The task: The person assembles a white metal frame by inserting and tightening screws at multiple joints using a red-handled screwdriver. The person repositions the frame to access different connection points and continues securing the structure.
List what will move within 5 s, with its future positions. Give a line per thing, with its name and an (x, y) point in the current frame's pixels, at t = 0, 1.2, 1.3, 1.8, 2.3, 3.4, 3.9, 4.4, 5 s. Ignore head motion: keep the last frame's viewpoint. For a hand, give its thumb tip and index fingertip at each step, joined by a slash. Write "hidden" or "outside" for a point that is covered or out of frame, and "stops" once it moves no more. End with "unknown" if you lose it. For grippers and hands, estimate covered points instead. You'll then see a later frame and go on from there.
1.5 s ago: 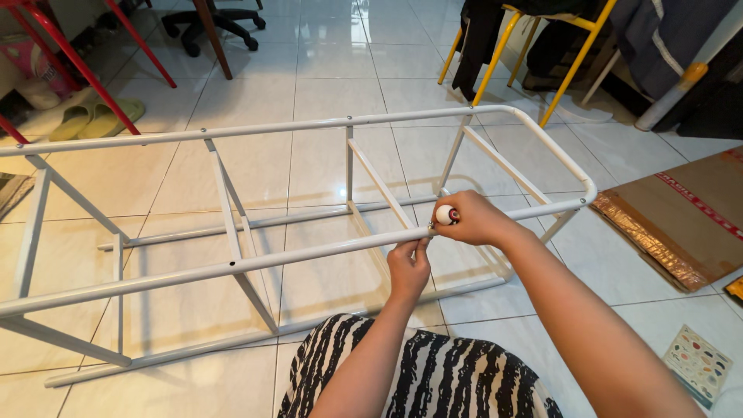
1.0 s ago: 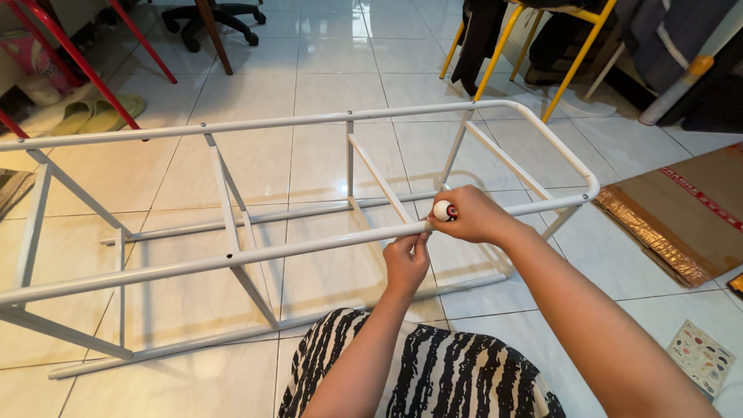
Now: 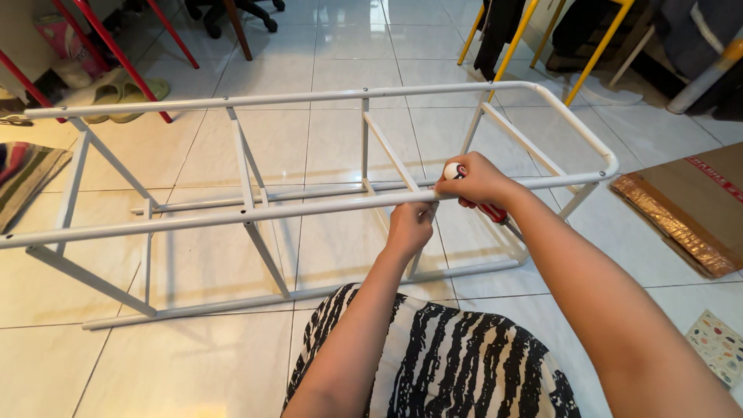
white metal tube frame: (311, 200) (315, 185) (314, 185) (315, 181) (317, 175) (315, 168) (322, 197) stops
red-handled screwdriver: (478, 197) (452, 148) (451, 147) (447, 147) (440, 125) (470, 131) (463, 132) (452, 128) (465, 145)
left hand: (431, 210)/(434, 209) (428, 171)/(425, 173) (428, 170)/(426, 173) (427, 169)/(424, 174) (411, 157)/(415, 160) (408, 160)/(412, 161) (404, 157)/(407, 147) (414, 171)/(398, 157) (417, 171)/(399, 164)
right hand: (436, 189)/(443, 190) (431, 147)/(441, 148) (430, 146)/(441, 148) (432, 153)/(435, 148) (414, 135)/(424, 132) (429, 155)/(413, 137) (425, 160)/(414, 130) (415, 141)/(416, 137) (427, 169)/(426, 149)

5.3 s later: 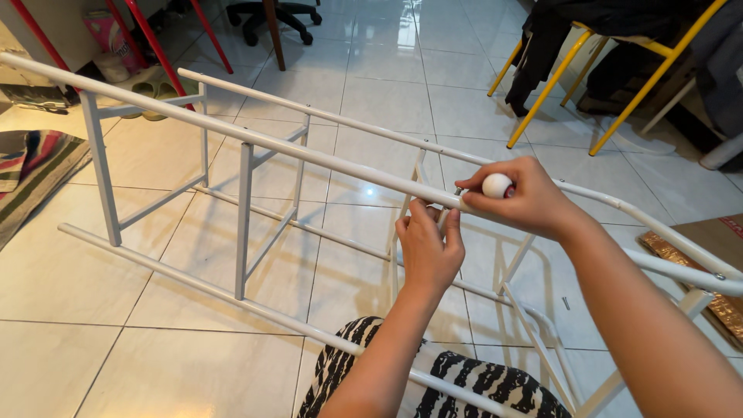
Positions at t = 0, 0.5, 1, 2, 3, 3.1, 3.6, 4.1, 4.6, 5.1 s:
white metal tube frame: (351, 230) (346, 228) (343, 227) (339, 232) (352, 203) (350, 201) (350, 213) stops
red-handled screwdriver: (511, 187) (495, 184) (522, 198) (519, 205) (533, 208) (532, 221) (517, 246) (610, 211) (564, 175) (546, 165)
small metal screw: (457, 192) (457, 191) (457, 191) (456, 197) hidden hidden (472, 230) (477, 226) stops
left hand: (456, 213)/(437, 203) (466, 220)/(440, 208) (465, 212)/(446, 222) (460, 213)/(445, 226) (463, 224)/(453, 192) (462, 234)/(456, 203) (467, 242)/(461, 213) (458, 233)/(464, 216) (474, 228)/(474, 223) (474, 227)/(474, 222)
right hand: (468, 199)/(467, 195) (463, 199)/(474, 192) (471, 217)/(460, 185) (476, 226)/(461, 193) (488, 223)/(465, 207) (488, 234)/(466, 218) (493, 248)/(473, 226) (625, 185)/(648, 169) (574, 158)/(618, 126) (546, 151)/(586, 112)

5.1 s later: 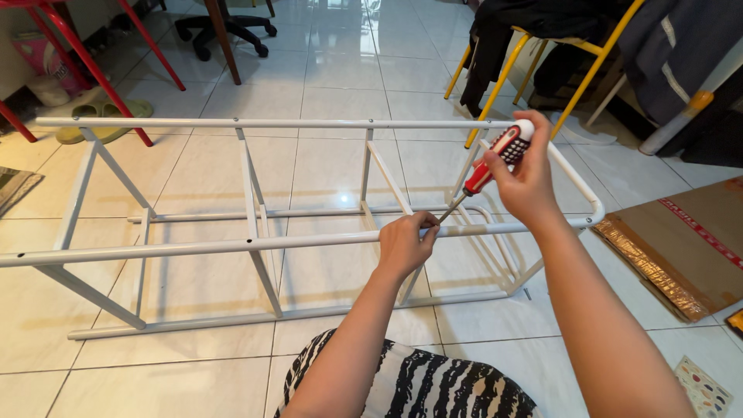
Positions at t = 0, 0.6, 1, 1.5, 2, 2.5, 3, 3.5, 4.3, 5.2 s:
red-handled screwdriver: (490, 166) (467, 163) (463, 168) (470, 172) (466, 182) (468, 172) (459, 166) (459, 174) (468, 157) (467, 172)
left hand: (435, 229)/(435, 225) (433, 230)/(430, 214) (442, 227)/(439, 221) (424, 227)/(436, 209) (427, 241)/(440, 215) (475, 191)/(461, 161) (468, 176)/(464, 174) (465, 193)/(470, 160) (477, 164)/(466, 157) (470, 179)/(475, 180)
right hand: (488, 154)/(517, 116) (477, 136)/(476, 108) (464, 126)/(462, 112) (470, 125)/(483, 130) (478, 153)/(465, 146) (459, 124)/(477, 130) (460, 104)/(461, 131) (471, 101)/(464, 137) (457, 139)/(468, 120) (474, 150)/(466, 128)

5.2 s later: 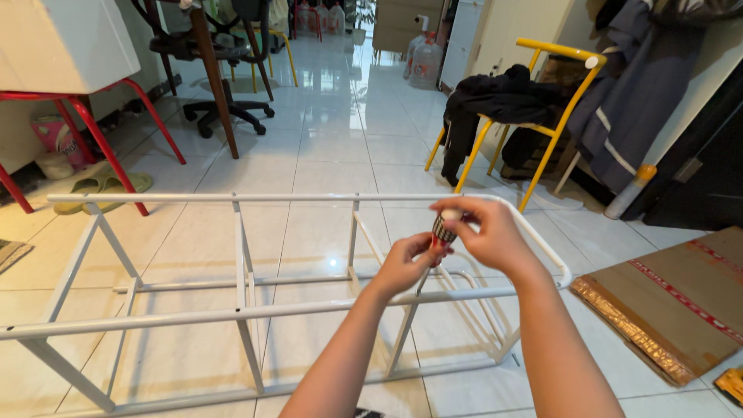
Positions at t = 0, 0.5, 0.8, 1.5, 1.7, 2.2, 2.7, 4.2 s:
left hand: (444, 245)/(450, 245) (448, 248)/(442, 239) (447, 249)/(444, 236) (458, 257)/(441, 234) (449, 250)/(436, 245) (447, 247)/(435, 229) (455, 264)/(448, 236) (460, 235)/(441, 221)
right hand: (442, 221)/(435, 202) (447, 218)/(441, 195) (436, 214)/(446, 200) (446, 210)/(463, 207) (443, 213)/(449, 190) (420, 215)/(455, 209) (442, 223)/(454, 204) (435, 208)/(445, 201)

